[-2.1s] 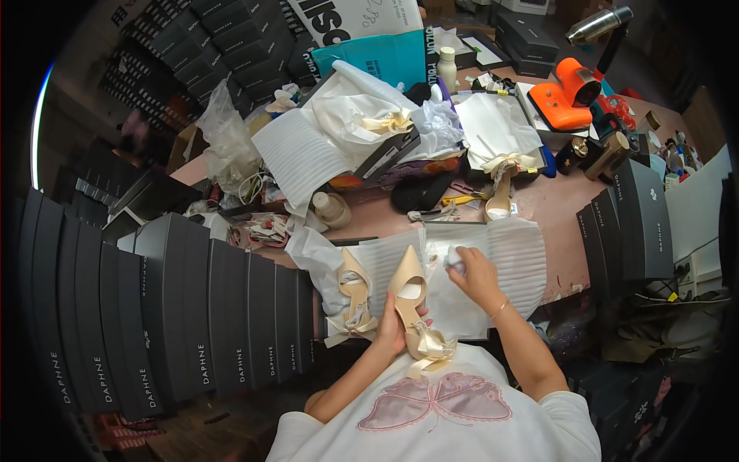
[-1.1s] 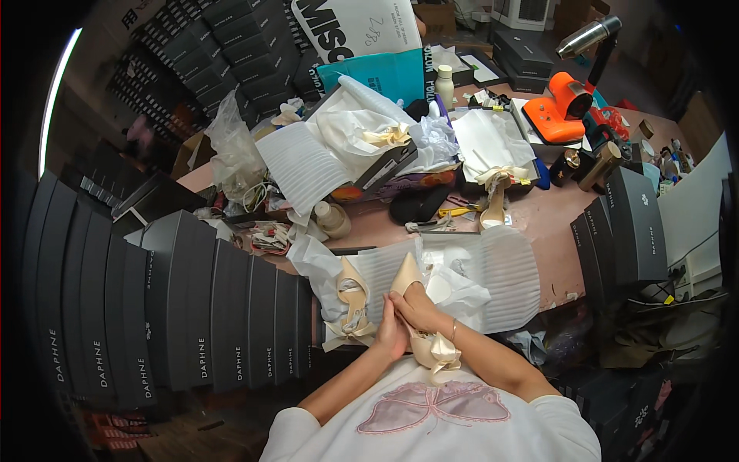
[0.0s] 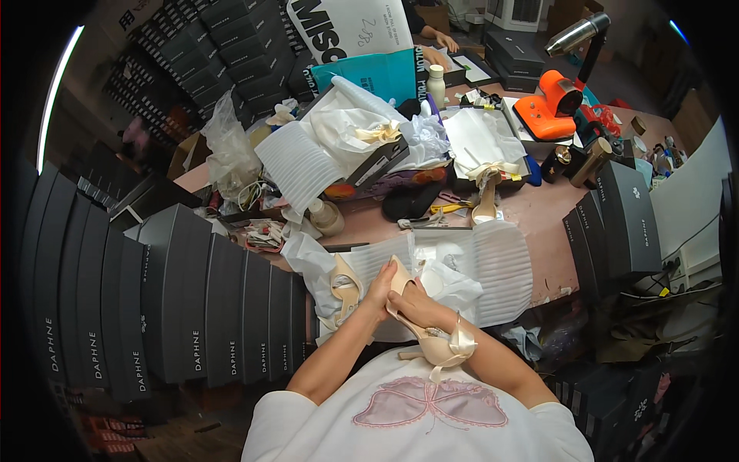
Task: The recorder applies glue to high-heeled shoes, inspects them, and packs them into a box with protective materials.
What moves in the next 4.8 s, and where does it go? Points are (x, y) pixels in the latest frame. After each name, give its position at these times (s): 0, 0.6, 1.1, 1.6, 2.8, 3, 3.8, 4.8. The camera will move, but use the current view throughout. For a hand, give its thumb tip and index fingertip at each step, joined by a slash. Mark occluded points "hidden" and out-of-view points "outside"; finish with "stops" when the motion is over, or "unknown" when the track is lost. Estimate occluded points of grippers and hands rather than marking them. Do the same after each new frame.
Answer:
cream satin high-heeled shoe with bow: (420, 323) (452, 327) (446, 279) (459, 299) (388, 314) (385, 311) (395, 316) (406, 303)
white fabric dust bag: (450, 284) (450, 284) (450, 284) (450, 284) (450, 284) (430, 283) (441, 297) (445, 291)
white toe shaper insert: (431, 280) hidden hidden hidden (428, 280) (421, 284) (392, 301) (406, 290)
left hand: (393, 263)/(401, 263) (427, 266)/(434, 267) (426, 256)/(439, 257) (429, 256)/(441, 264) (368, 302)/(391, 301) (360, 297)/(387, 296) (393, 304)/(403, 310) (406, 304)/(419, 301)
right hand: (387, 303)/(391, 296) (425, 297)/(431, 307) (482, 288)/(476, 279) (441, 297)/(427, 282) (438, 291)/(438, 287) (435, 303)/(435, 298) (447, 250)/(445, 243) (451, 268)/(449, 260)

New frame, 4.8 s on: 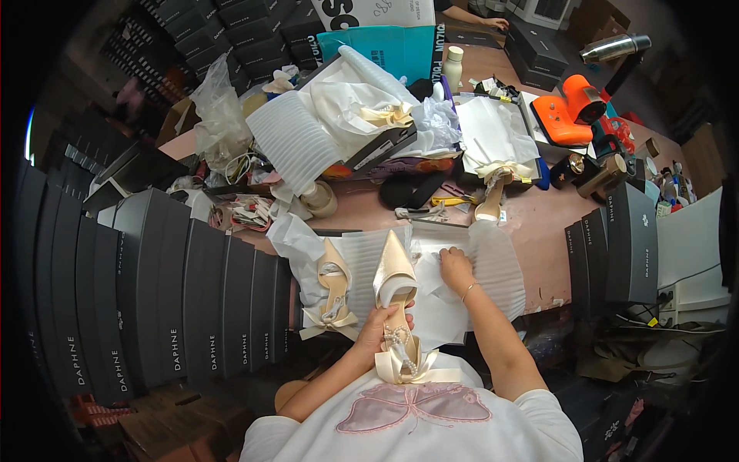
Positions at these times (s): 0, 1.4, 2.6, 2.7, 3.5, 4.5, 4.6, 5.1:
cream satin high-heeled shoe with bow: (396, 303) (405, 305) (344, 308) (336, 311) (274, 282) (400, 257) (393, 261) (393, 286)
cream satin high-heeled shoe with bow: (333, 285) (333, 285) (333, 285) (333, 285) (332, 281) (445, 259) (436, 265) (438, 291)
crumpled tissue stuffing wad: (446, 255) (407, 301) hidden hidden hidden hidden hidden hidden
white toe shaper insert: (397, 288) (410, 280) (336, 282) (325, 284) hidden hidden hidden hidden
left hand: (396, 305)/(409, 301) (391, 290)/(406, 288) (349, 329)/(342, 312) (347, 332)/(339, 314) (293, 305)/(292, 302) (406, 285)/(411, 280) (394, 274)/(408, 272) (386, 259)/(412, 262)
right hand: (445, 264)/(443, 255) (414, 316)/(413, 300) (354, 280)/(347, 241) (343, 288)/(330, 250) (347, 291)/(335, 275) (443, 294)/(439, 297) (442, 283)/(430, 291) (450, 272)/(426, 280)

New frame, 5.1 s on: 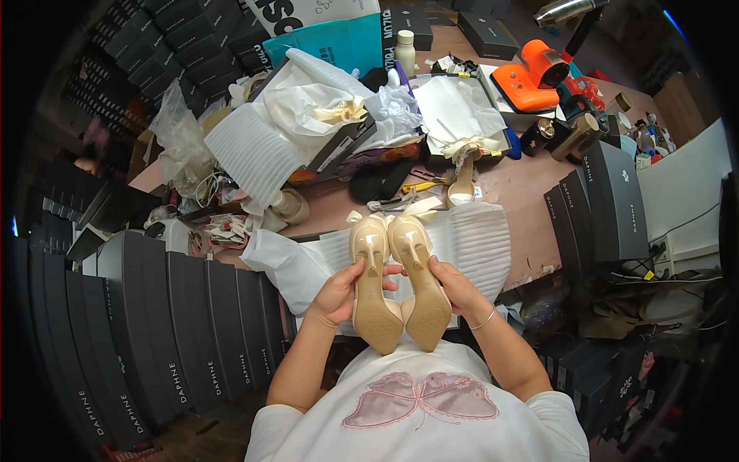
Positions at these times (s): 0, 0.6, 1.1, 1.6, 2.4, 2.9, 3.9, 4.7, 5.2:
cream satin high-heeled shoe with bow: (374, 283) (406, 264) (360, 281) (361, 292) (516, 290) (464, 285) (445, 258) (348, 238) (408, 258)
cream satin high-heeled shoe with bow: (420, 281) (521, 241) stops
white fabric dust bag: (404, 289) (404, 289) (404, 289) (404, 289) (446, 196) (397, 250) (432, 243) (321, 225) (410, 272)
white ribbed foam sheet: (462, 248) (462, 248) (462, 248) (462, 248) (462, 248) (462, 248) (462, 248) (462, 248) (401, 274)
white toe shaper insert: hidden hidden (340, 263) (353, 272) hidden hidden hidden hidden hidden
left hand: (362, 257)/(390, 256) (409, 298)/(411, 290) (327, 288)/(338, 269) (340, 289)/(352, 278) (414, 219)/(407, 217) (364, 279)/(357, 267) (437, 321)/(456, 309) (365, 289)/(346, 269) (362, 326)/(367, 323)
right hand: (430, 260)/(406, 271) (510, 222)/(513, 217) (412, 317)/(419, 290) (403, 351)/(394, 315) (581, 321)/(545, 298) (498, 276)/(464, 273) (444, 295)/(445, 265) (419, 300)/(431, 256) (410, 289)/(417, 259)

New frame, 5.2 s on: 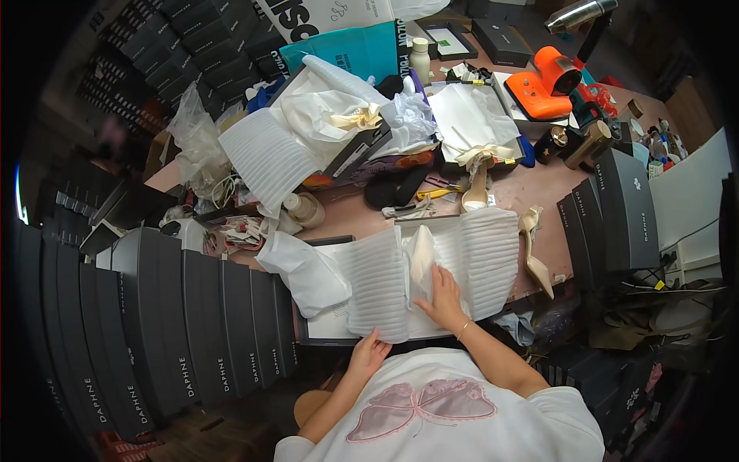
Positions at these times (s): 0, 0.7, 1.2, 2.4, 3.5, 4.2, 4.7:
cream satin high-heeled shoe with bow: (533, 252) (533, 252) (533, 252) (447, 249) (423, 324) (399, 326) (429, 289)
white fabric dust bag: (306, 273) (306, 273) (306, 273) (306, 273) (294, 262) (332, 276) (340, 258)
white ribbed foam sheet: (416, 280) (415, 281) (429, 271) (459, 267) stops
left hand: (374, 329)/(380, 327) (399, 323)/(395, 316) (417, 335)/(418, 320) (452, 280)/(451, 250) (300, 250)/(297, 251) (344, 288)/(335, 272) (371, 261)/(369, 252)
right hand: (423, 295)/(432, 265) (427, 290)/(434, 284) (419, 295)/(421, 288) (458, 318)/(459, 285) (464, 343)/(449, 323) (457, 318)/(424, 313) (487, 285)/(448, 280)

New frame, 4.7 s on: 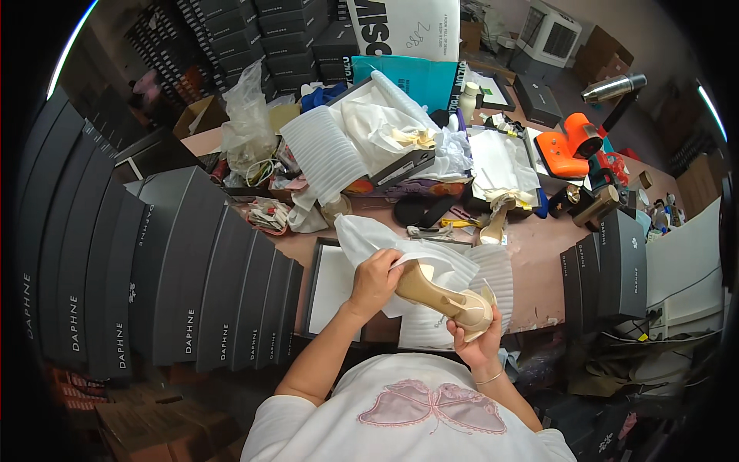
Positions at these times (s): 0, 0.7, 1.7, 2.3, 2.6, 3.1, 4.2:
cream satin high-heeled shoe with bow: (445, 300) (458, 286) (431, 295) (440, 281) (438, 275) (421, 284) (426, 288)
white fabric dust bag: (387, 248) (445, 259) (431, 290) (436, 277) (436, 273) (417, 280) (426, 288)
white ribbed foam sheet: (462, 283) (462, 283) (462, 283) (462, 283) (462, 283) (462, 283) (440, 302)
left hand: (402, 263)/(402, 255) (452, 333)/(471, 321) (396, 276)/(395, 243) (454, 288)/(439, 272) (418, 318)/(431, 309) (428, 331)/(425, 330) (362, 324)/(353, 320)
right hand: (496, 304)/(463, 294) (442, 306)/(446, 282) (460, 334)/(456, 309) (462, 352)/(457, 347) (450, 277)/(464, 249) (434, 280)/(435, 253) (449, 305)/(465, 276)

